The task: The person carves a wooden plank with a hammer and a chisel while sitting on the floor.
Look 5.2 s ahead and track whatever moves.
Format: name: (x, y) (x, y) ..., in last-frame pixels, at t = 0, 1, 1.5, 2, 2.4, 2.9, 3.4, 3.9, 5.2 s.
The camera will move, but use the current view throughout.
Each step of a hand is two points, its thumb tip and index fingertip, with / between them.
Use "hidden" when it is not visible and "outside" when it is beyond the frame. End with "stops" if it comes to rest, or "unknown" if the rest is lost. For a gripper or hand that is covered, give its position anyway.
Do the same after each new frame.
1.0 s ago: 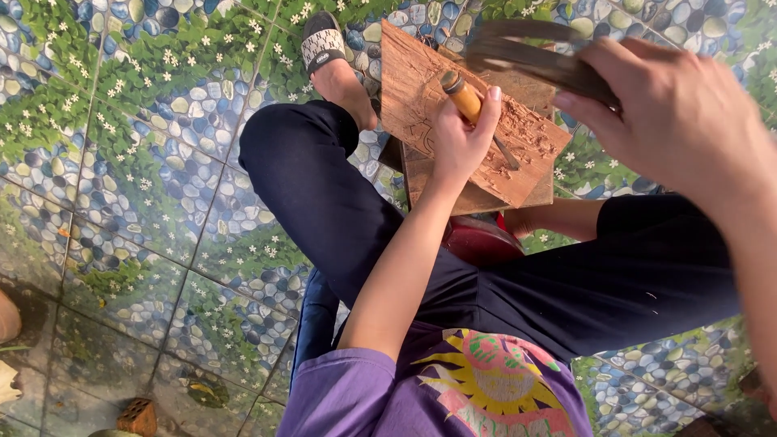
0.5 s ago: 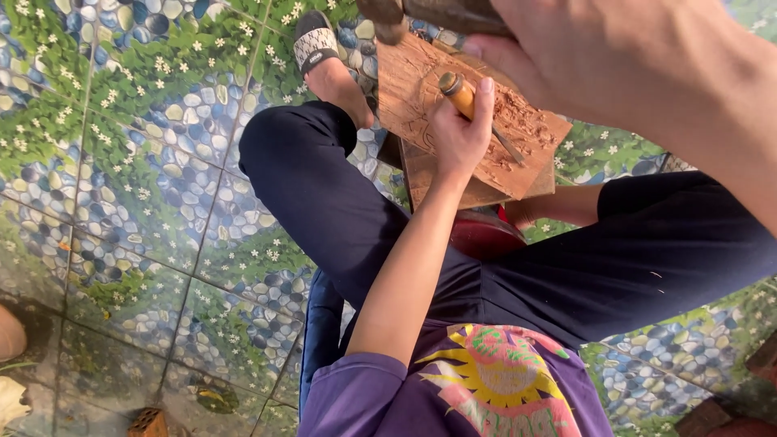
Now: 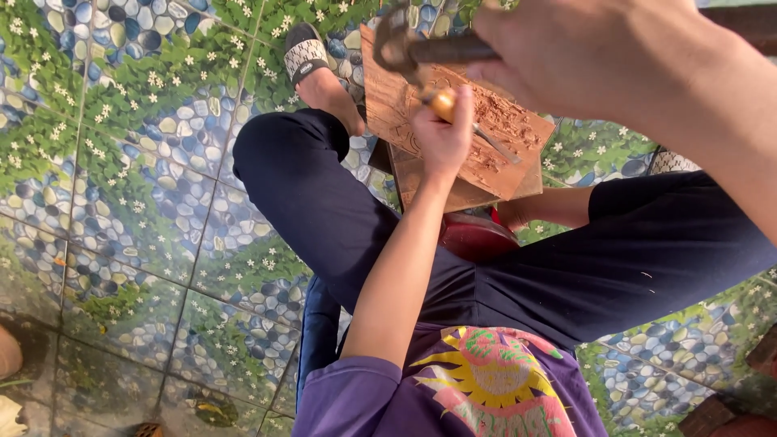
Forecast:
claw hammer with dark wooden handle: (474, 47) (466, 54) (462, 57) (455, 58) (464, 76) (453, 28) (444, 60) (445, 80) (613, 102)
chisel with orange wooden handle: (459, 119) (452, 119) (439, 123) (446, 119) (457, 130) (445, 121) (449, 130) (453, 124) (446, 118)
left hand: (469, 93)/(468, 124) (469, 96)/(462, 115) (443, 99)/(445, 114) (455, 95)/(452, 117) (467, 108)/(462, 130) (449, 101)/(445, 124) (456, 107)/(450, 129) (456, 104)/(453, 118) (445, 88)/(445, 100)

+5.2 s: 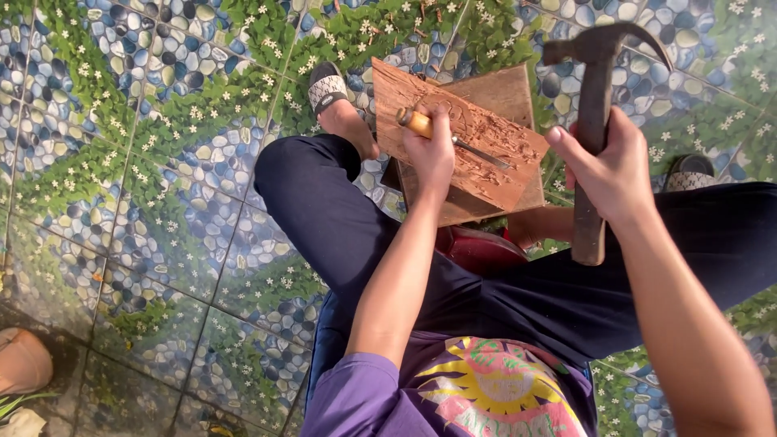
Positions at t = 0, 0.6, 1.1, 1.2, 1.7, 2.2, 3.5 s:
claw hammer with dark wooden handle: (594, 115) (597, 137) (587, 145) (587, 146) (576, 142) (578, 138) (623, 134)
chisel with orange wooden handle: (447, 136) (559, 100) (535, 117) (541, 117) (543, 115) (545, 112) (591, 106)
left hand: (445, 109)/(446, 119) (572, 88)/(558, 95) (522, 116)/(514, 118) (508, 145)/(507, 146) (505, 178)/(499, 173) (496, 171)/(498, 169) (503, 174)/(498, 173)
right hand: (549, 131)/(576, 138) (561, 172)/(579, 158) (554, 175)/(562, 161) (553, 171)/(561, 157) (541, 161)/(553, 149) (546, 155)/(554, 141) (607, 160)/(601, 140)

